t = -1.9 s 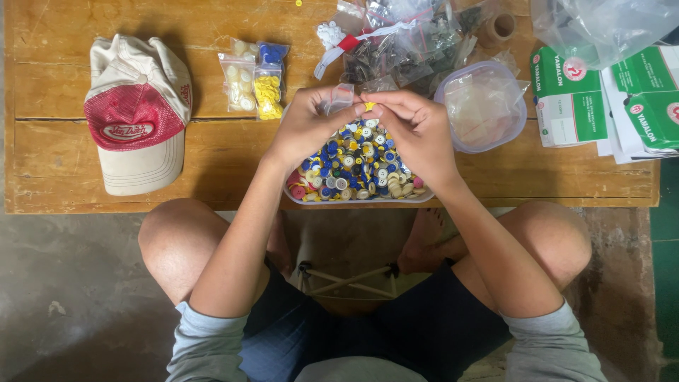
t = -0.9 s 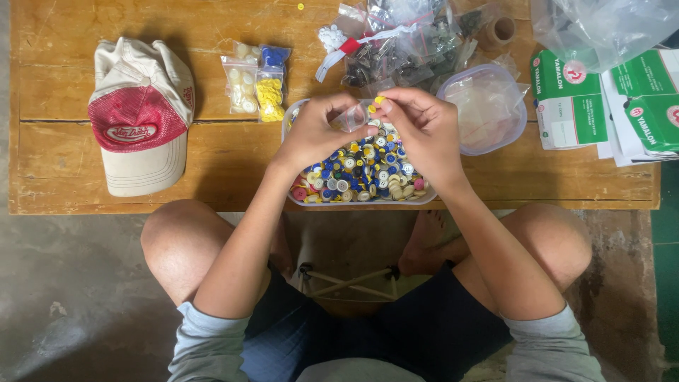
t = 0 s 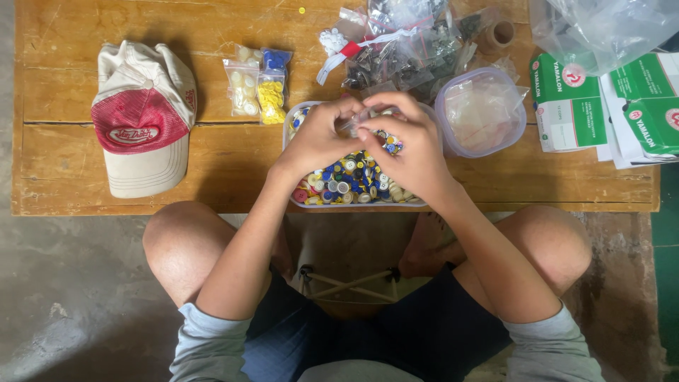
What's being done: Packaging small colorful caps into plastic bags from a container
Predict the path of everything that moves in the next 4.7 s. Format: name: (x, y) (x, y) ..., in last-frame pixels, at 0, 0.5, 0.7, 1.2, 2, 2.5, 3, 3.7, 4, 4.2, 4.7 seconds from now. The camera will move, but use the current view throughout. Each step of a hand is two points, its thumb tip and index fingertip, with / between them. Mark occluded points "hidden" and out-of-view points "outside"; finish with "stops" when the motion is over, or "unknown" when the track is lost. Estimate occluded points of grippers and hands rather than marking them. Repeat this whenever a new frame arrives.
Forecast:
small clear zip bag of yellow buttons: (352, 123) (333, 103) (325, 96) (336, 114) (338, 136) (340, 142) (339, 129) (328, 112) (326, 108) (342, 114) (348, 129)
small yellow button: hidden hidden hidden hidden hidden (350, 155) (349, 151) (358, 132) (363, 123) (366, 116) (350, 131)
left hand: (380, 140)/(372, 127) (355, 101)/(355, 89) (346, 91)/(342, 83) (355, 128)/(353, 113) (338, 154)/(347, 125) (336, 162)/(344, 135) (347, 143)/(349, 129) (359, 132)/(351, 126) (361, 120)/(352, 115) (368, 112)/(364, 117) (371, 150)/(362, 138)
right hand: (363, 129)/(361, 128) (376, 121)/(369, 115) (360, 164)/(360, 156) (366, 160)/(364, 160) (358, 153)/(353, 150) (358, 159)/(354, 153) (355, 157)/(349, 152) (359, 139)/(356, 132) (365, 129)/(361, 125) (371, 119)/(368, 115) (357, 129)/(355, 119)

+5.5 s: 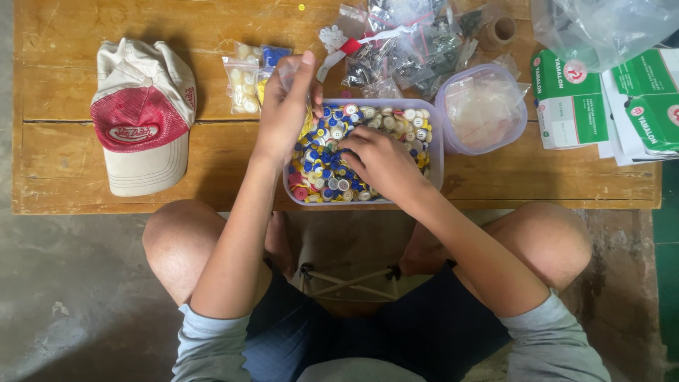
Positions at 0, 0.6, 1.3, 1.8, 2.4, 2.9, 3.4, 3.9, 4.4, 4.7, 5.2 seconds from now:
small clear zip bag of yellow buttons: (297, 93) (304, 89) (318, 94) (328, 113) (326, 112) (324, 113) (344, 122) (324, 103) (312, 122) (328, 117) (320, 113)
small yellow button: hidden hidden hidden hidden hidden (348, 127) (354, 113) hidden hidden hidden hidden
left hand: (309, 58)/(317, 72) (326, 68)/(328, 76) (339, 85)/(338, 83) (337, 121)/(338, 115) (337, 121)/(336, 115) (340, 116)/(336, 113) (362, 129)/(361, 125) (349, 92)/(359, 96) (314, 92)/(320, 93) (328, 88)/(342, 94) (308, 78)/(331, 94)
right hand: (346, 155)/(341, 147) (357, 150)/(356, 144) (368, 139)/(363, 143) (348, 132)/(342, 125) (355, 136)/(351, 135) (349, 130)/(349, 126) (360, 114)/(357, 108) (377, 119)/(372, 114) (347, 173)/(342, 145) (361, 158)/(356, 146) (346, 170)/(345, 155)

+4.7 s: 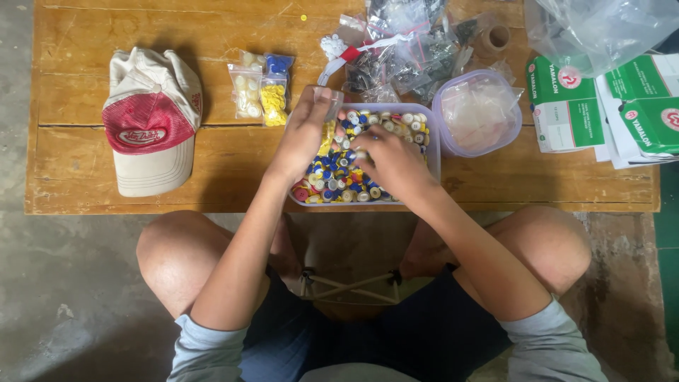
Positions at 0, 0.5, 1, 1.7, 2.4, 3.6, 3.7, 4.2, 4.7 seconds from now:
small clear zip bag of yellow buttons: (328, 120) (320, 116) (323, 112) (333, 103) (340, 104) (349, 119) (347, 119) (356, 109) (328, 98)
left hand: (327, 92)/(341, 98) (308, 83)/(331, 98) (307, 79)/(340, 88) (325, 78)/(343, 83) (333, 84)/(347, 88) (372, 133)/(371, 97) (372, 135)/(373, 98) (370, 117)/(376, 94) (354, 102)/(339, 85)
right hand: (360, 160)/(355, 148) (345, 172)/(345, 157) (349, 168)/(344, 163) (350, 155)/(347, 145) (353, 157)/(351, 150) (378, 114)/(367, 108) (380, 116)/(365, 112) (390, 103)/(387, 79) (361, 153)/(350, 151)

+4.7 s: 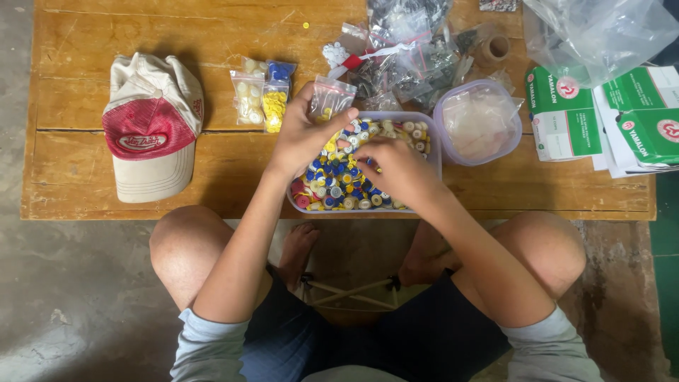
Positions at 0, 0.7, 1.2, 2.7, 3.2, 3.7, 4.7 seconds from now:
small clear zip bag of yellow buttons: (331, 106) (333, 108) (338, 111) (341, 117) (354, 130) (356, 132) (338, 130)
left hand: (356, 110)/(341, 94) (351, 112)/(342, 98) (351, 114)/(344, 97) (366, 134)/(361, 113) (366, 148)/(362, 126) (367, 149)/(362, 127) (331, 141)/(334, 135)
right hand: (362, 160)/(352, 159) (352, 170)/(346, 163) (349, 167)/(342, 162) (374, 123)/(368, 115) (375, 123)/(367, 113) (384, 123)/(369, 114) (385, 156)/(393, 140)

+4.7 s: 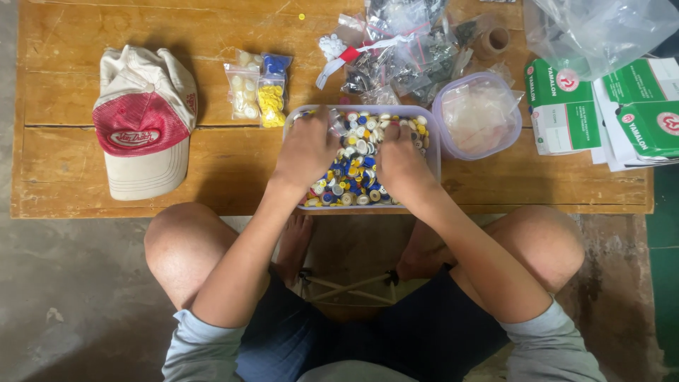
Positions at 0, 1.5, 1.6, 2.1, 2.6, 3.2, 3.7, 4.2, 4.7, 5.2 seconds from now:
small clear zip bag of yellow buttons: (335, 123) (339, 120) (339, 121) (336, 153) (331, 144) (332, 157) (337, 135) (338, 132) (338, 133) (341, 146)
few small yellow buttons: hidden hidden hidden hidden hidden hidden (363, 141) (409, 117) hidden hidden
left hand: (328, 135)/(331, 128) (345, 128)/(353, 126) (344, 127)/(356, 124) (337, 163)/(351, 149) (333, 157)/(346, 138) (329, 171)/(339, 149) (342, 141)/(351, 137) (348, 135)/(358, 132) (343, 136)/(354, 131) (334, 159)/(351, 140)
right hand: (384, 149)/(392, 133) (358, 161)/(353, 158) (361, 153)/(356, 151) (359, 160)/(348, 163) (367, 152)/(359, 154) (370, 153)/(367, 151) (367, 144)/(361, 140) (416, 113)/(400, 106) (393, 113)/(380, 130) (372, 162)/(384, 165)

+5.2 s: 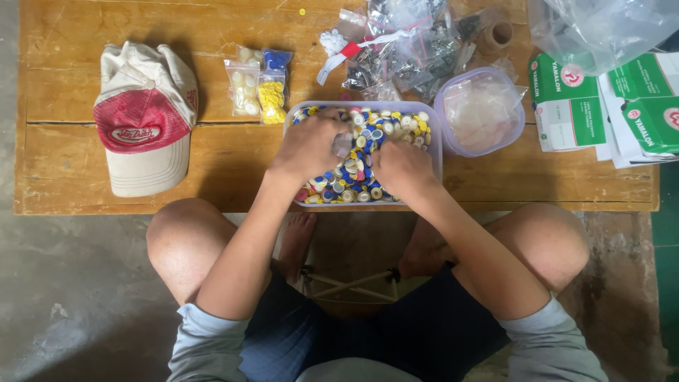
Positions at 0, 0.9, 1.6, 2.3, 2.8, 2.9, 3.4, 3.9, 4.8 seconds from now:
small clear zip bag of yellow buttons: (342, 144) (333, 143) (333, 148) (333, 140) (333, 140) (338, 143) (349, 151) (326, 120) (350, 137)
few small yellow buttons: hidden hidden hidden hidden hidden hidden hidden (384, 142) (405, 138)
left hand: (334, 157)/(351, 137) (332, 154)/(344, 135) (330, 161)/(338, 140) (323, 143)/(343, 138) (329, 147)/(346, 139) (334, 150)/(352, 142) (335, 153)/(354, 150) (348, 128)/(351, 120) (333, 143)/(360, 129)
right hand: (373, 160)/(385, 163) (359, 157)/(354, 149) (353, 157)/(350, 152) (365, 155)/(358, 147) (367, 154)/(362, 146) (371, 154)/(366, 146) (368, 146)/(369, 147) (384, 118)/(378, 125) (389, 124)/(367, 98)

